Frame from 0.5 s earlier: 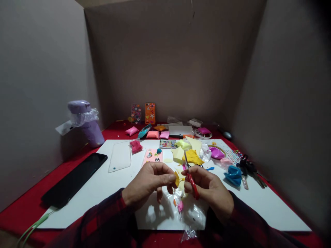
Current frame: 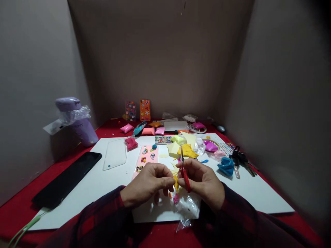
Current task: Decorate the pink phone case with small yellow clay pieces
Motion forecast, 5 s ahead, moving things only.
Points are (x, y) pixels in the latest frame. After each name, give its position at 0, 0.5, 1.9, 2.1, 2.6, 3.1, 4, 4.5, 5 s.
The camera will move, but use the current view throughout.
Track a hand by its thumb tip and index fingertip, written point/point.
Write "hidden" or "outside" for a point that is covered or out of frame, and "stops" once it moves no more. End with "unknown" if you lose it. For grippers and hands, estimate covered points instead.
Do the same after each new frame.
red-handled scissors: (185, 172) (186, 170) (190, 165) (187, 169) (185, 170) (186, 170) (180, 179) (177, 185) (177, 185)
small yellow clay piece: (176, 182) (177, 176) (176, 176) (177, 180) (175, 175) (174, 177) (164, 165) (161, 162) (162, 162)
left hand: (177, 180)/(174, 185) (179, 183)/(176, 187) (177, 180)/(174, 184) (176, 185)/(173, 187) (175, 175)/(173, 177) (178, 178)/(175, 180) (165, 164)/(165, 167) stops
right hand: (177, 180)/(179, 169) (178, 177)/(180, 166) (181, 169)/(183, 161) (178, 174)/(180, 165) (177, 177)/(180, 167) (177, 177)/(179, 167) (172, 187)/(175, 177) (171, 195)/(172, 185) (171, 195)/(173, 186)

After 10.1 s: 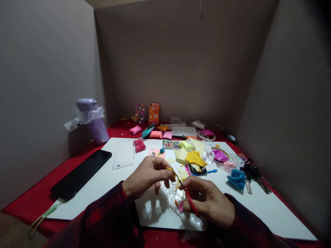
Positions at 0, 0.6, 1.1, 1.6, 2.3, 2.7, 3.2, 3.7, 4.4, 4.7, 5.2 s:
red-handled scissors: (187, 193) (186, 191) (187, 191) (192, 182) (198, 170) (196, 174) hidden hidden (194, 171) stops
small yellow clay piece: (171, 170) (171, 173) (170, 175) (170, 172) (171, 173) (173, 174) (176, 173) (165, 169) (154, 179) stops
left hand: (175, 175)/(174, 175) (174, 177)/(172, 178) (173, 180)/(172, 180) (173, 174)/(172, 176) (173, 168)/(171, 179) (175, 169)/(172, 181) (177, 170)/(173, 177) (150, 173)/(151, 175) (144, 175)/(150, 177) (146, 177)/(151, 179) (149, 177)/(155, 179)
right hand: (181, 207)/(184, 192) (182, 205)/(185, 194) (185, 199)/(185, 195) (186, 188)/(187, 180) (206, 175)/(197, 168) (200, 175)/(196, 172) (177, 174)/(177, 177) (167, 171)/(171, 176) (157, 178)/(161, 187) (157, 178)/(162, 188) (167, 178)/(162, 176)

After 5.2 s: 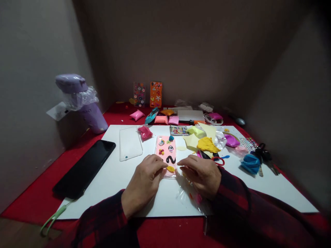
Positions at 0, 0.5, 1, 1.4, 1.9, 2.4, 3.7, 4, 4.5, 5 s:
right hand: (184, 168)/(178, 166) (184, 174)/(174, 171) (181, 174)/(173, 173) (180, 174)/(171, 170) (187, 173)/(176, 170) (186, 176)/(176, 173) (183, 177)/(174, 173) (184, 178)/(175, 176) (186, 177)/(176, 174) (181, 165)/(175, 166)

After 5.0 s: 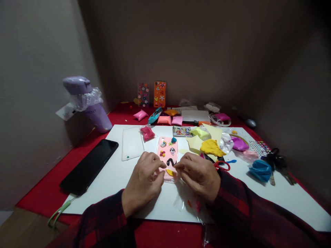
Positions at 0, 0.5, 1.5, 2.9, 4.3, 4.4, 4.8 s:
left hand: (160, 171)/(168, 170) (159, 172)/(166, 170) (160, 172)/(166, 170) (160, 172)/(161, 174) (169, 178)/(168, 182) stops
right hand: (182, 169)/(175, 169) (171, 171)/(169, 172) (170, 170)/(168, 171) (171, 172)/(170, 174) (174, 171)/(176, 175) stops

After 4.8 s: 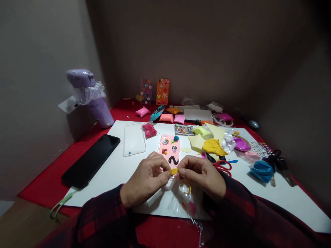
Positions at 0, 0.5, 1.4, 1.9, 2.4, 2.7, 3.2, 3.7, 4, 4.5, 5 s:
left hand: (172, 173)/(170, 178) (175, 173)/(172, 177) (172, 167)/(174, 166) (173, 170)/(170, 171) (172, 166)/(171, 174) (173, 168)/(170, 175) (173, 169)/(169, 177) (172, 164)/(167, 178) (172, 164)/(170, 176) (166, 162)/(167, 161) (163, 165)/(169, 166)
right hand: (177, 170)/(180, 173) (176, 170)/(178, 176) (184, 169)/(180, 170) (182, 168)/(179, 170) (179, 166)/(181, 173) (179, 167)/(180, 173) (178, 168)/(180, 175) (182, 172)/(178, 173) (181, 167)/(181, 174) (180, 166)/(182, 173) (178, 168)/(179, 171)

